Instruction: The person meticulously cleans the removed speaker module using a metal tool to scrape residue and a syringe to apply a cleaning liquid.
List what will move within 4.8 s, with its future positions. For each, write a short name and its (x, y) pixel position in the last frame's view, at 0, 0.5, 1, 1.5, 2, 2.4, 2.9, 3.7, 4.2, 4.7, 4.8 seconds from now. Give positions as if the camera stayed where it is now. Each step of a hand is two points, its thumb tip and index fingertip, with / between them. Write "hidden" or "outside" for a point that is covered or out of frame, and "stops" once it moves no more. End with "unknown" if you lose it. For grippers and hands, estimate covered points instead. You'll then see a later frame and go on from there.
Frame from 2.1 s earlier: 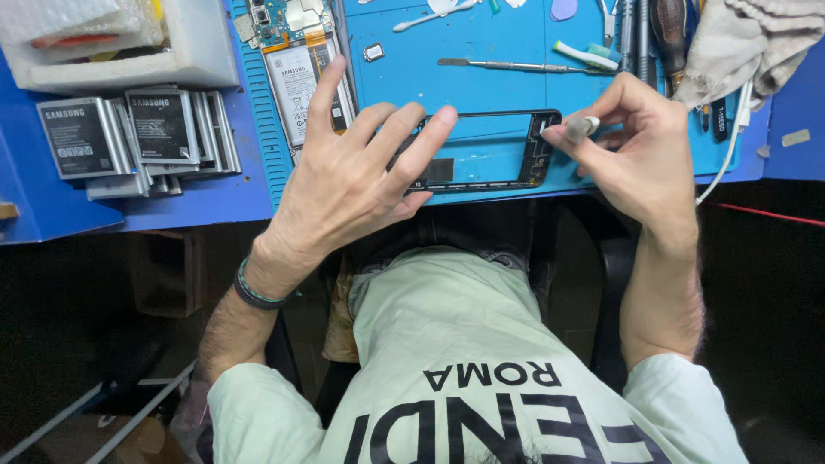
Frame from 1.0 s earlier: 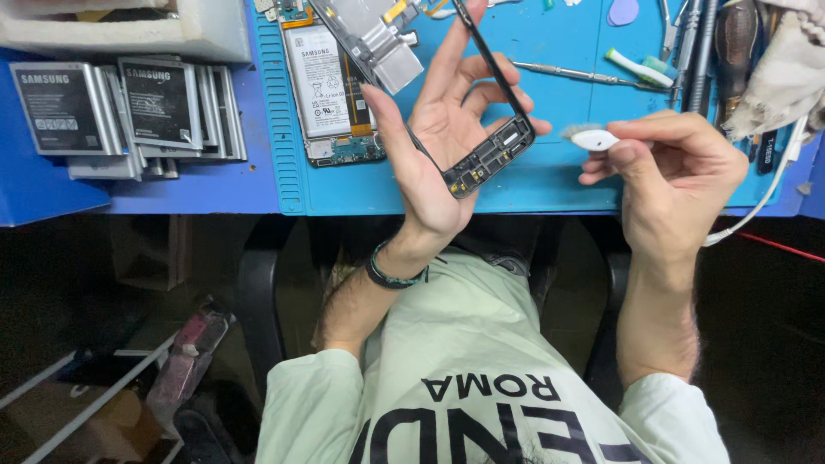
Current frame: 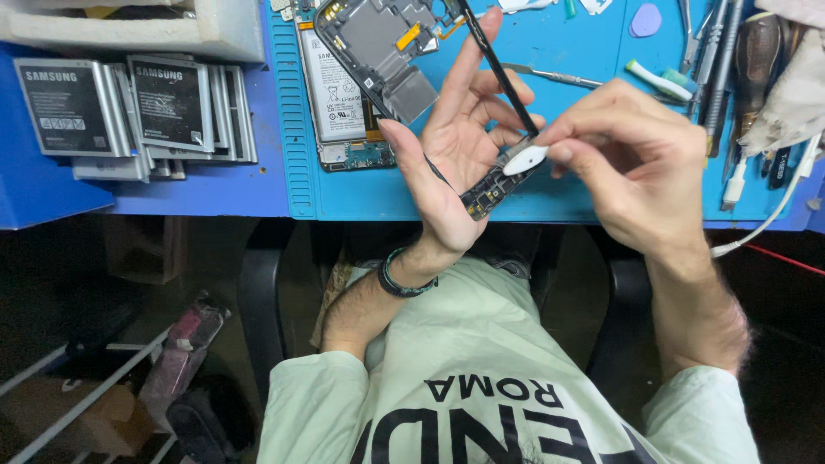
white cut-off toothbrush: (532, 156) (536, 162) (534, 167) (531, 167) (527, 171) (553, 121) (556, 124) (528, 169) (539, 160) (553, 136) (540, 156)
right hand: (557, 120)/(556, 127) (559, 123)/(555, 129) (560, 124)/(556, 127) (564, 119)/(555, 123) (562, 116)/(552, 121) (555, 117)/(548, 120) (562, 114)/(557, 116) (554, 130)/(552, 132) (544, 146)/(539, 141) (550, 140)/(543, 138) (562, 122)/(557, 123)

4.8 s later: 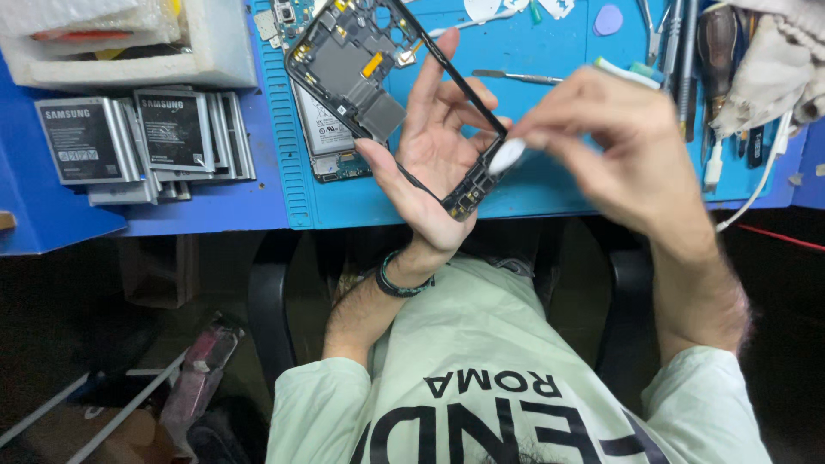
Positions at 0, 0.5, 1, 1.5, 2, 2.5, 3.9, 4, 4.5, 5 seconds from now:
white cut-off toothbrush: (513, 151) (619, 73) (494, 160) (496, 173) (529, 140) (532, 126) (539, 103) (532, 137) (514, 140) (513, 143)
right hand: (530, 118)/(525, 118) (634, 52)/(623, 58) (514, 118)/(510, 121) (524, 120)/(517, 123) (547, 114)/(541, 119) (539, 112)/(532, 117) (560, 88)/(557, 92) (538, 116)/(534, 117) (536, 113)/(534, 115) (525, 128)/(519, 132)

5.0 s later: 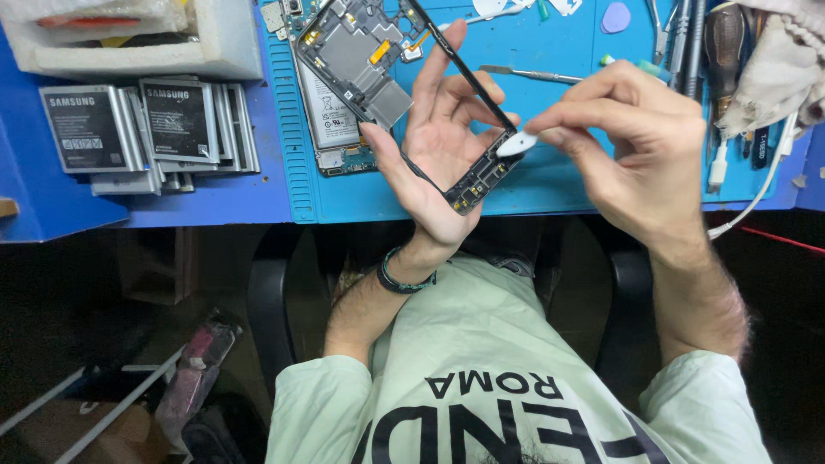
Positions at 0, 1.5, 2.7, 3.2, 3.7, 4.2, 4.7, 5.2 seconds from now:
black phone midframe: (409, 90) (408, 92) (398, 139) (407, 165) (408, 182) (426, 215) (419, 204) (417, 185)
white cut-off toothbrush: (523, 140) (529, 131) (576, 134) (530, 142) (530, 149) (580, 132) (529, 155) (584, 111)
left hand: (364, 127)/(457, 32) (366, 131)/(459, 33) (460, 146)/(436, 86) (488, 157)/(451, 109) (485, 165)/(456, 120) (497, 175)/(472, 141) (489, 172)/(463, 131) (492, 167)/(461, 126)
right hand: (535, 125)/(529, 129) (537, 119)/(528, 122) (587, 128)/(615, 122) (553, 116)/(542, 114) (550, 117)/(544, 115) (596, 117)/(592, 112) (562, 117)/(560, 113) (606, 94)/(604, 91)

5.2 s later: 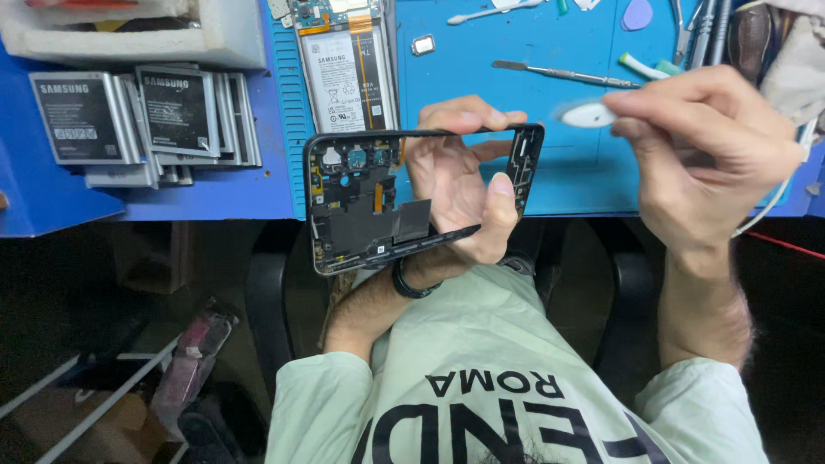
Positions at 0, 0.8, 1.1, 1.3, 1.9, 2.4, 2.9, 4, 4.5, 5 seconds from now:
black phone midframe: (423, 191) (407, 147) (413, 137) (417, 139) (416, 144) (411, 142) (405, 154) (407, 146) (406, 149) (408, 172)
white cut-off toothbrush: (597, 115) (632, 45) (569, 139) (585, 74) (611, 89) (590, 118) (523, 154) (544, 137) (614, 110) (716, 65)
left hand: (501, 175)/(470, 130) (476, 165)/(454, 106) (472, 157)/(455, 93) (481, 161)/(461, 101) (470, 158)/(460, 91) (470, 150)/(445, 92) (470, 162)/(441, 104) (471, 161)/(449, 100) (469, 164)/(445, 103) (489, 175)/(457, 121)
right hand: (620, 98)/(619, 95) (640, 64)/(634, 59) (577, 116)/(582, 111) (599, 63)/(601, 63) (634, 56)/(638, 58) (600, 104)/(599, 98) (556, 132)/(550, 129) (594, 90)/(591, 93) (641, 93)/(640, 90) (734, 82)/(736, 66)

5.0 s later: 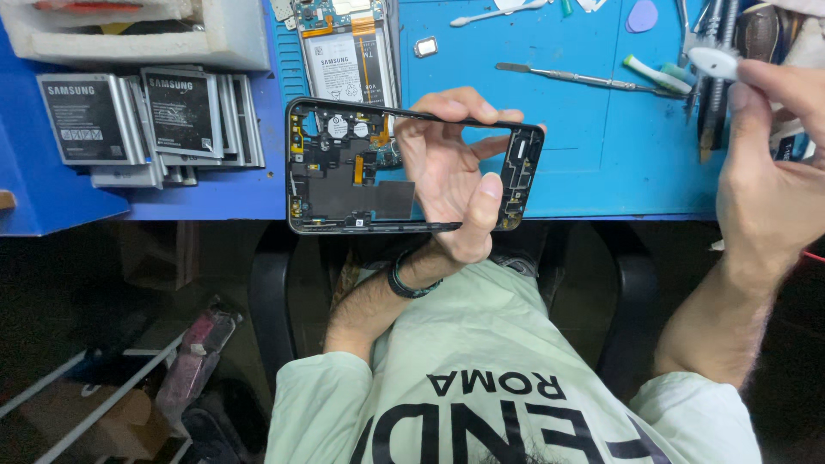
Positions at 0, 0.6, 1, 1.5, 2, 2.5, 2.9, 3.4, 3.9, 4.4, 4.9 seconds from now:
black phone midframe: (410, 170) (469, 168) (596, 98) (517, 81) (517, 100) (368, 61) (316, 43) (311, 50) (308, 42) (307, 33) (307, 33)
white cut-off toothbrush: (723, 64) (682, 46) stops
left hand: (491, 174)/(460, 119) (558, 174)/(527, 106) (602, 229)/(542, 65) (485, 197)/(461, 123) (499, 238)/(463, 175) (388, 182)/(383, 153) (344, 154)/(339, 128) (343, 151)/(338, 106) (336, 153)/(337, 122) (342, 155)/(348, 135) (329, 139)/(315, 115)
right hand: (741, 82)/(744, 65) (553, 214)/(606, 110) (554, 214)/(565, 122) (482, 218)/(559, 115) (527, 158)/(530, 128) (422, 134)/(421, 85) (548, 123)/(547, 98) (566, 124)/(561, 107) (564, 129)/(560, 112) (570, 130)/(565, 113) (564, 140)/(558, 126)

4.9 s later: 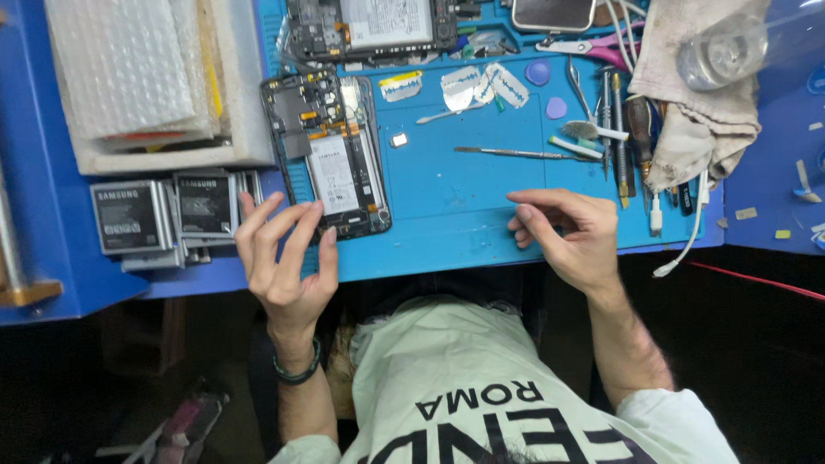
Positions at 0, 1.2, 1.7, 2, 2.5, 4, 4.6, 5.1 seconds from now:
small speaker module: (398, 139) hidden (400, 139) (404, 143) (445, 170) stops
tiny thin strip: hidden hidden hidden hidden hidden (492, 221) (491, 214) (494, 195)
left hand: (335, 222)/(323, 205) (417, 166)/(395, 129) (406, 148)/(388, 140) (401, 141)/(391, 148) (446, 167)/(432, 172) (485, 212)/(475, 208) (475, 210)/(477, 206) (488, 211)/(476, 185)
right hand: (521, 205)/(515, 195) (519, 203)/(512, 198) (515, 210)/(508, 203) (516, 208)/(509, 202) (524, 187)/(520, 180) (514, 204)/(502, 217) (509, 208)/(504, 210) (510, 189)/(506, 192)

